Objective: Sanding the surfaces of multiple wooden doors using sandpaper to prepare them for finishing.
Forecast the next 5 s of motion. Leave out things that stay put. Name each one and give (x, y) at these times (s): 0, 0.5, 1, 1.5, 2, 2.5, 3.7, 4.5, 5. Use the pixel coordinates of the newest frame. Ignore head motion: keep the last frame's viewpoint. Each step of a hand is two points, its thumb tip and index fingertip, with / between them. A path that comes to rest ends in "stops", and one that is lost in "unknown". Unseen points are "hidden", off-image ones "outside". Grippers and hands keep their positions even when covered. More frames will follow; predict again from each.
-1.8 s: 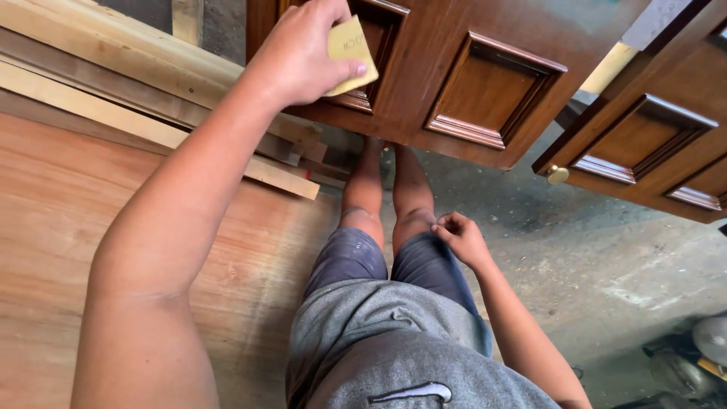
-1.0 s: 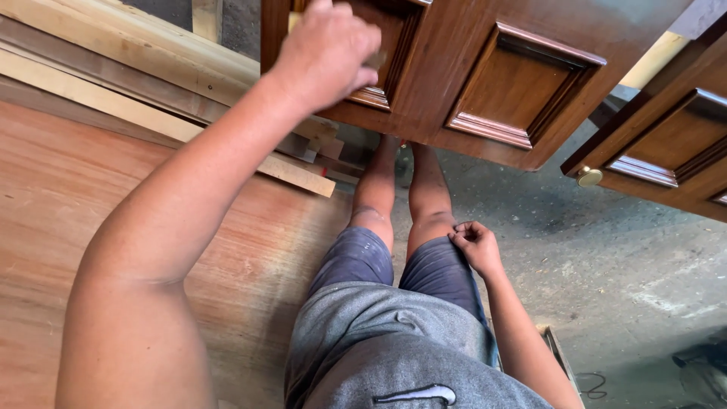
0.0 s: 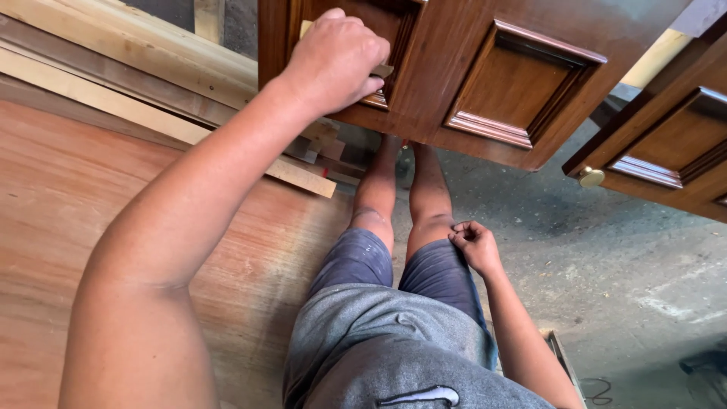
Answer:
folded yellow and grey sandpaper: (346, 52) (393, 60) (409, 100) (499, 166) (496, 111) (492, 107) (509, 87) (518, 99) (493, 124)
left hand: (380, 85)/(362, 70) (386, 76)/(373, 57) (400, 98)/(404, 73) (503, 188)/(496, 148) (500, 124)/(502, 93) (494, 132)/(493, 92) (499, 125)/(509, 73) (516, 138)/(526, 88) (495, 159)/(521, 111)
right hand: (450, 235)/(454, 232) (452, 232)/(456, 229) (464, 236)/(471, 236) (511, 235)/(518, 225) (539, 242)/(538, 234) (531, 241)/(528, 243) (530, 240)/(528, 242) stops

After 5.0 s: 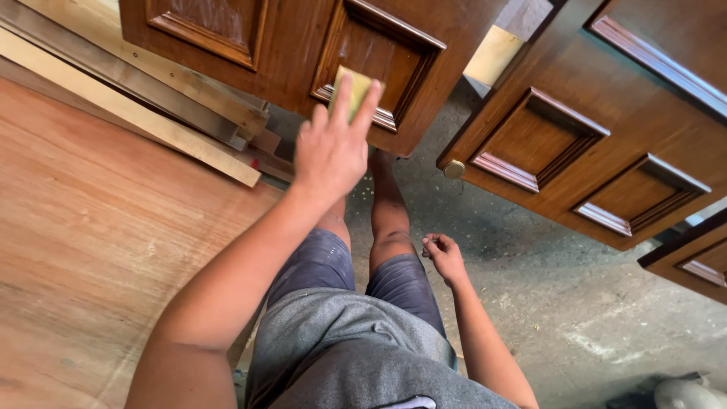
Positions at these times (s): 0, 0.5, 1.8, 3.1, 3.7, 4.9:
folded yellow and grey sandpaper: (356, 94) (370, 52) (394, 98) (381, 51) (372, 69) (357, 69)
left hand: (361, 132)/(378, 83) (377, 91)/(396, 47) (396, 150)/(411, 102) (328, 231)/(308, 198) (343, 227)/(324, 204) (342, 221)/(321, 197)
right hand: (425, 239)/(424, 241) (424, 237)/(423, 238) (422, 242)/(428, 234) (365, 51)/(395, 43) (356, 60)/(380, 67) (358, 67)/(364, 71)

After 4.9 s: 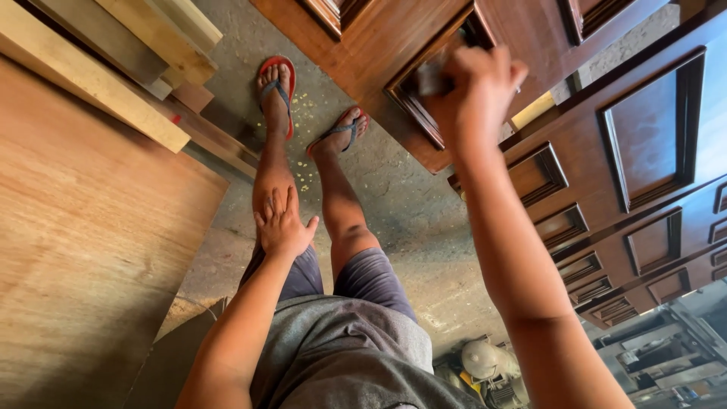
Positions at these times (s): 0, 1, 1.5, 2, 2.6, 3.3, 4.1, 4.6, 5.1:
folded yellow and grey sandpaper: (437, 75) (529, 99) (464, 138) (438, 97) (457, 83) (451, 102) (455, 119) (381, 250) (392, 284)
left hand: (317, 216)/(291, 185) (362, 238)/(355, 221) (473, 123)/(472, 122) (424, 81)/(436, 79) (440, 71)/(458, 71) (435, 102)/(450, 86) (453, 127)/(462, 103) (367, 244)/(379, 223) (375, 281)/(402, 242)
right hand: (434, 72)/(450, 82) (542, 108)/(537, 115) (399, 177)/(407, 168) (366, 261)/(363, 264) (350, 258)/(348, 265) (348, 254)/(348, 262) (358, 256)/(356, 262) (359, 287)/(391, 266) (378, 319)/(402, 299)

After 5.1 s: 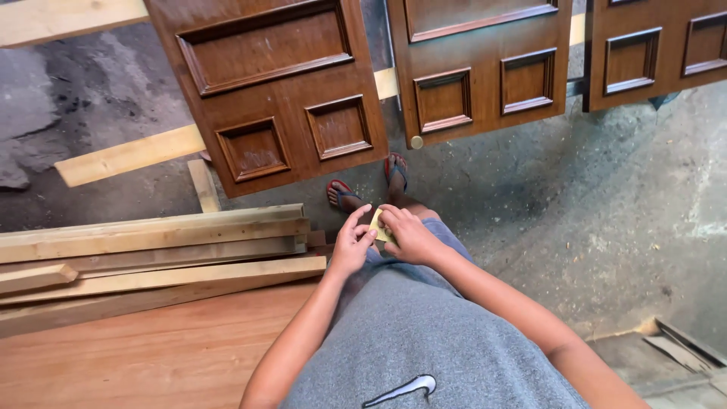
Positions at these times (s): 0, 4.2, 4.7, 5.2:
left hand: (375, 232)/(370, 206) (333, 197)/(315, 203) (332, 198)/(318, 206) (324, 218)/(314, 209)

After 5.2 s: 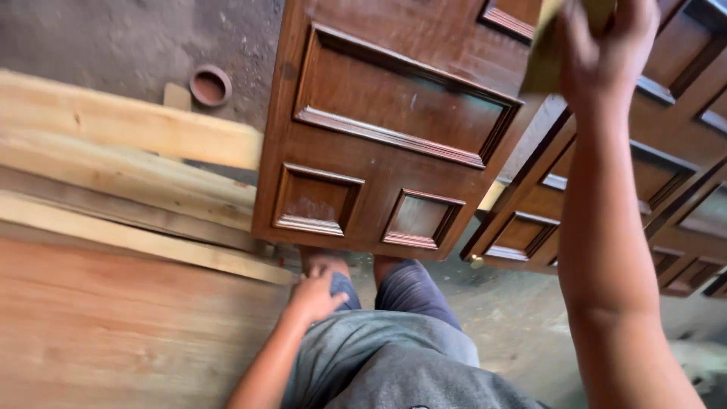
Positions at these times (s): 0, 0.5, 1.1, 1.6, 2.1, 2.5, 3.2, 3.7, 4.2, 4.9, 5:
folded yellow and grey sandpaper: hidden (498, 221) (530, 262) (541, 154) outside outside outside outside outside outside outside
left hand: (346, 290)/(332, 264) (404, 253)/(414, 217) (523, 247)/(518, 241) (458, 257)/(450, 231) (356, 292)/(353, 285) (343, 287)/(338, 286) (351, 282)/(348, 277) (361, 280)/(361, 272) (370, 279)/(369, 272) (379, 277)/(377, 271) (381, 277)/(379, 271)

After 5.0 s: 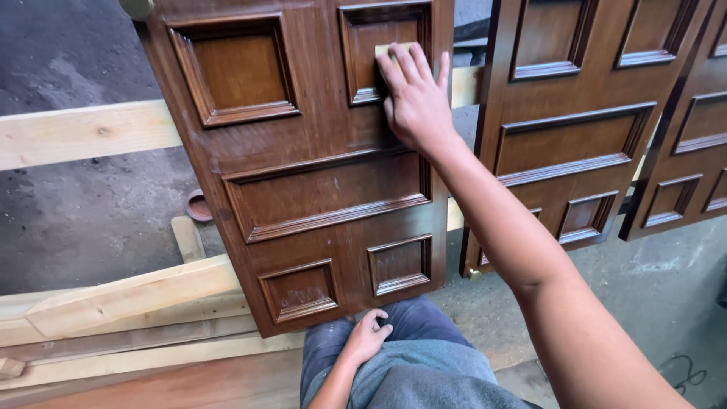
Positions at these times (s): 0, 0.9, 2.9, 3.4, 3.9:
folded yellow and grey sandpaper: (393, 59) (385, 68) hidden (386, 56) (471, 59)
left hand: (389, 324)/(388, 317) (394, 323)/(392, 317) (400, 298)/(399, 298) (402, 295)/(399, 296) (442, 335)/(448, 320)

